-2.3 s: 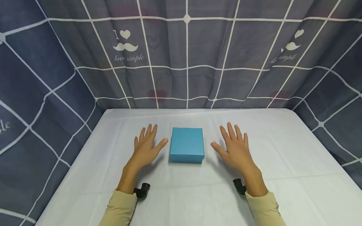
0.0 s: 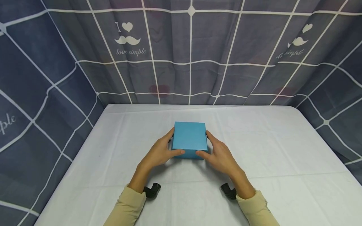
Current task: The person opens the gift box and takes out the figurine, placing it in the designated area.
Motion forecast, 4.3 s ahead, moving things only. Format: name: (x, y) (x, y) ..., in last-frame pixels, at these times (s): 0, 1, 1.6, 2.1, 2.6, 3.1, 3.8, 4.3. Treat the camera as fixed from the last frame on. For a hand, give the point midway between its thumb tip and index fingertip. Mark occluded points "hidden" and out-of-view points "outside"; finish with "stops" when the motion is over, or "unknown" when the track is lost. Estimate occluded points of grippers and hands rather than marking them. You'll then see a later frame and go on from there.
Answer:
blue gift box lid: (190, 137) (189, 132) (185, 129) (179, 126) (176, 125) (174, 122) (170, 121) (169, 120)
right hand: (200, 142) (199, 135) (191, 135) (182, 131) (179, 130) (176, 128) (170, 127) (171, 128)

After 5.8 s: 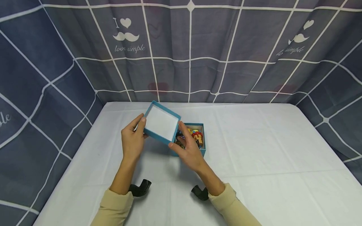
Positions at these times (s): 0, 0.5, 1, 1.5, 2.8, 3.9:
blue gift box lid: (161, 122) (154, 125) (145, 129) (142, 136) stops
left hand: (141, 116) (135, 122) (132, 131) (124, 134) unknown
right hand: (173, 131) (165, 132) (153, 135) (149, 138) (148, 143) (172, 135)

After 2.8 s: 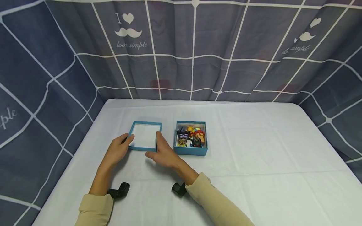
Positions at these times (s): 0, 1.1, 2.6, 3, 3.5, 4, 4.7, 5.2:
right hand: (149, 141) (174, 134) (186, 131) (185, 133) stops

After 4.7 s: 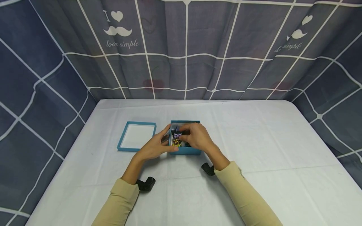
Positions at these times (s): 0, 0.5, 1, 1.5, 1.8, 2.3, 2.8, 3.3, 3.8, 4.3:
purple and black figurine: (177, 134) (177, 134) (178, 134) (178, 134) (178, 133) (180, 131) (185, 129) (192, 128) (202, 126) (210, 126)
right hand: (177, 135) (178, 134) (178, 135) (178, 134) (179, 133) (182, 130) (187, 129) (194, 127) (204, 127) (214, 126)

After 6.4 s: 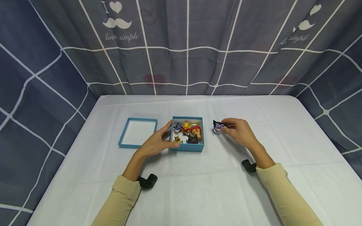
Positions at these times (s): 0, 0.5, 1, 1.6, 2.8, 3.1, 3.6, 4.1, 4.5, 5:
right hand: (221, 127) (223, 123) (223, 119) (199, 131) (186, 137) (186, 137) (184, 136) (186, 136) (191, 136) (191, 139)

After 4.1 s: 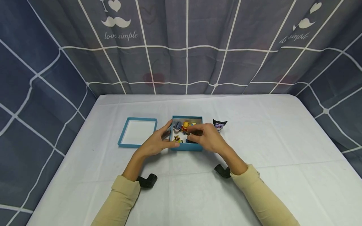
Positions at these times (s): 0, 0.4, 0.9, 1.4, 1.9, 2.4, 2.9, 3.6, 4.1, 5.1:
dark figurine with blue and yellow body: (191, 138) (191, 138) (191, 138) (191, 138) (190, 137) (190, 136) (189, 135) (190, 133) (191, 132) (201, 130)
right hand: (186, 135) (191, 136) (191, 138) (189, 137) (187, 137) (188, 135) (188, 135) (189, 133) (191, 132) (204, 131)

